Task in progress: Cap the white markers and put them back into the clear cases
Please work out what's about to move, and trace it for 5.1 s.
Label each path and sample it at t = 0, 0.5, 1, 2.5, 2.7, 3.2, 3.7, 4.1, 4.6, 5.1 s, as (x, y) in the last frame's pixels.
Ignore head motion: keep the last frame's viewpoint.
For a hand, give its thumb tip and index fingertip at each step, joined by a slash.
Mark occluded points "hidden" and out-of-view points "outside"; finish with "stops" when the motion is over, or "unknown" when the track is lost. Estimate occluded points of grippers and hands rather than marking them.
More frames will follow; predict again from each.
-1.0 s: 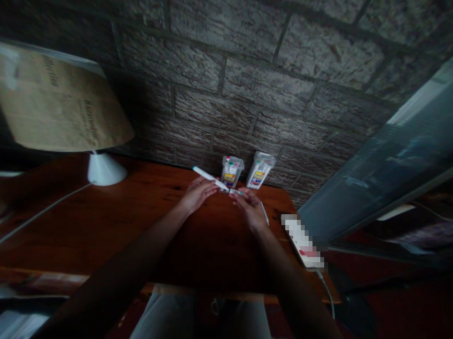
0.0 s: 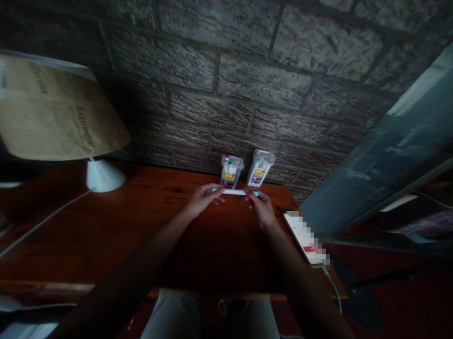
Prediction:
white marker with teal ends: (234, 192) (241, 194) (253, 206) (248, 207) (249, 211) (250, 216) (254, 204) (268, 143) (238, 160) hidden
left hand: (225, 190)/(225, 188) (235, 206)/(235, 204) (238, 207)/(236, 210) (231, 200)/(229, 207) (231, 200)/(229, 206) (231, 201)/(229, 207) (229, 197)/(227, 205) stops
right hand: (245, 189)/(245, 192) (261, 183)/(247, 182) (271, 186)/(260, 192) (252, 185)/(247, 186) (259, 183)/(253, 197) (260, 187)/(256, 199) (262, 179)/(255, 186) (281, 126)/(271, 143) (235, 157)/(237, 151) (258, 189)/(260, 186)

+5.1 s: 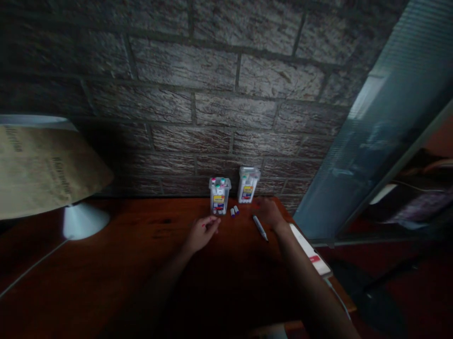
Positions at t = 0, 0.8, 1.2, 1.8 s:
uncapped white marker: (260, 228) (223, 226) (219, 226) (217, 225)
right hand: (250, 207)/(252, 204) (233, 209)/(235, 204) (234, 219)/(228, 220) (238, 219)/(234, 218)

